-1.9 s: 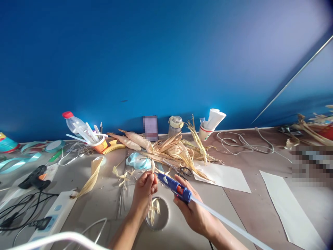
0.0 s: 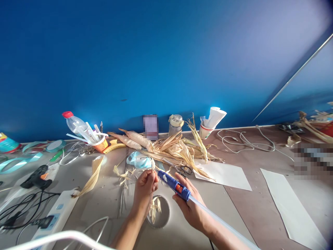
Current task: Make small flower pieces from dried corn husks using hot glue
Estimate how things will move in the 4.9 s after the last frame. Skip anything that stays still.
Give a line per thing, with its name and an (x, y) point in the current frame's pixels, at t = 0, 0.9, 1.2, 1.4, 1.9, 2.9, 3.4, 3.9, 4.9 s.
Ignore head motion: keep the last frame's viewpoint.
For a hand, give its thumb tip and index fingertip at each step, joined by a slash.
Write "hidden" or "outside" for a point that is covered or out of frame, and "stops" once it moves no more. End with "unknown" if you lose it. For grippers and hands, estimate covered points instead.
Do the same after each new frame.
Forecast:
blue hot glue gun: (177, 187) (176, 190) (177, 190) (176, 189) (187, 186) (213, 173) stops
small corn husk flower piece: (153, 167) (153, 167) (153, 167) (153, 167) (153, 167) (153, 167) (157, 169) (158, 170) (160, 171)
left hand: (155, 171)/(156, 175) (153, 171)/(155, 172) (153, 170)/(155, 173) (155, 171)/(154, 173) (155, 172)/(155, 173) (155, 172)/(156, 172) (158, 173)/(160, 176) (159, 174)/(160, 178) (160, 176)/(164, 179)
right hand: (175, 196)/(176, 175) (175, 198)/(175, 176) (175, 198)/(176, 175) (175, 197)/(176, 175) (182, 190)/(181, 171) (224, 181)/(218, 169) (162, 170)/(157, 168) (162, 169)/(162, 172) (166, 171)/(164, 175)

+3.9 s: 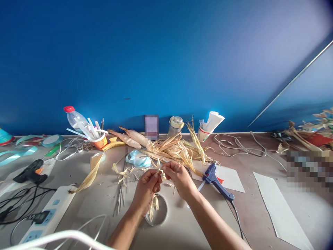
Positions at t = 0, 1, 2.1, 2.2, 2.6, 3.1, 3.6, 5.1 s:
left hand: (160, 173)/(161, 176) (161, 174)/(163, 178) (158, 172)/(159, 179) (158, 171)/(160, 179) (157, 172)/(157, 182) (158, 173)/(160, 181) (157, 173)/(158, 181) (153, 170)/(154, 179)
right hand: (162, 167)/(162, 170) (166, 169)/(164, 173) (160, 172)/(157, 172) (160, 171)/(158, 172) (159, 172)/(158, 174) (158, 173)/(159, 177) (160, 173)/(159, 176) (159, 172)/(153, 173)

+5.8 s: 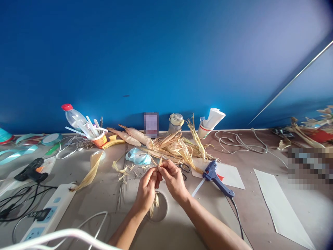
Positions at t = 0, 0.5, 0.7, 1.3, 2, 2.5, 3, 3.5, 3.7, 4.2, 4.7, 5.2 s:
small corn husk flower piece: (159, 165) (158, 166) (155, 165) (159, 166) (155, 165) (154, 164) (153, 163) (160, 166) (152, 163) (152, 163) (160, 165) (161, 166)
left hand: (157, 171)/(163, 175) (156, 170)/(159, 170) (156, 168)/(158, 169) (159, 172)/(161, 175) (156, 169)/(156, 170) (156, 168)/(157, 170) (155, 168)/(156, 168) (158, 171)/(160, 174) (154, 167)/(155, 168) (155, 167)/(156, 168) (160, 172)/(161, 175) (160, 172)/(160, 178)
right hand: (159, 167)/(161, 170) (160, 167)/(157, 170) (161, 167)/(158, 165) (159, 169)/(159, 172) (158, 168)/(158, 164) (159, 169)/(159, 164) (175, 159)/(171, 158) (161, 165)/(162, 169) (169, 160)/(170, 165) (169, 162)/(165, 166) (161, 168)/(158, 170) (159, 170)/(161, 173)

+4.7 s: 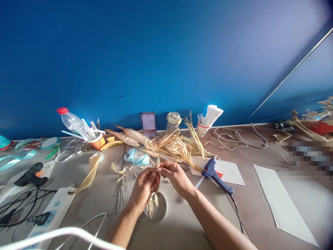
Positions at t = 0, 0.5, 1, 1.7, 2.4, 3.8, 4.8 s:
small corn husk flower piece: (158, 165) (159, 166) (156, 166) (150, 164) (148, 163) (141, 162) (139, 162)
left hand: (157, 172)/(159, 175) (158, 172)/(158, 178) (155, 170)/(157, 173) (151, 167)/(152, 168) (149, 167)/(151, 168) (143, 167)/(144, 165) (143, 165)/(144, 169)
right hand: (158, 169)/(155, 170) (156, 170)/(158, 173) (157, 169)/(155, 170) (176, 155)/(180, 164) (179, 155)/(177, 152) (185, 154)/(179, 149) (157, 145)/(155, 141)

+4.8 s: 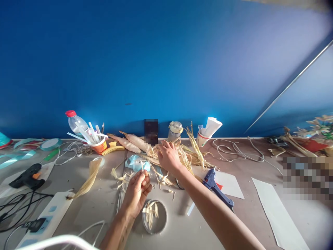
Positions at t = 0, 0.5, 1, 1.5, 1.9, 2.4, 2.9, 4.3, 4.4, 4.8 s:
small corn husk flower piece: (143, 169) (142, 168) (144, 169) (148, 168) (148, 169) (148, 169) (151, 177) (156, 173) stops
left hand: (147, 172)/(148, 176) (145, 169)/(146, 177) (148, 171)/(148, 177) (150, 172)/(150, 178) (152, 176)/(151, 177) (151, 174)/(152, 177) (155, 176)/(151, 183) (156, 177)/(158, 183) stops
right hand: (160, 152)/(158, 148) (154, 145)/(154, 144) (183, 160)/(178, 160) (202, 170)/(194, 159) (176, 170)/(169, 169) (164, 176)/(159, 179) (156, 179)/(152, 180) (156, 165)/(158, 171) (156, 165)/(159, 172) (160, 157)/(158, 168)

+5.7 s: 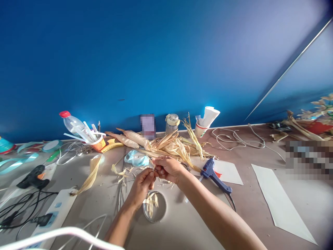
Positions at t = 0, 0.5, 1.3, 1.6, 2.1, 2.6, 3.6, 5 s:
small corn husk flower piece: (154, 167) (153, 166) (151, 166) (152, 166) (151, 164) (152, 164) (151, 163) (143, 163)
left hand: (154, 172)/(157, 179) (154, 170)/(156, 178) (153, 171)/(155, 177) (153, 171)/(154, 178) (151, 169)/(154, 173) (151, 169)/(151, 169) (150, 167)/(150, 168) (148, 168)/(148, 169)
right hand: (151, 160)/(159, 164) (152, 156)/(157, 164) (150, 167)/(153, 174) (151, 166)/(153, 171) (155, 158)/(154, 164) (152, 161)/(157, 165) (156, 164)/(152, 163) (182, 163)/(179, 165)

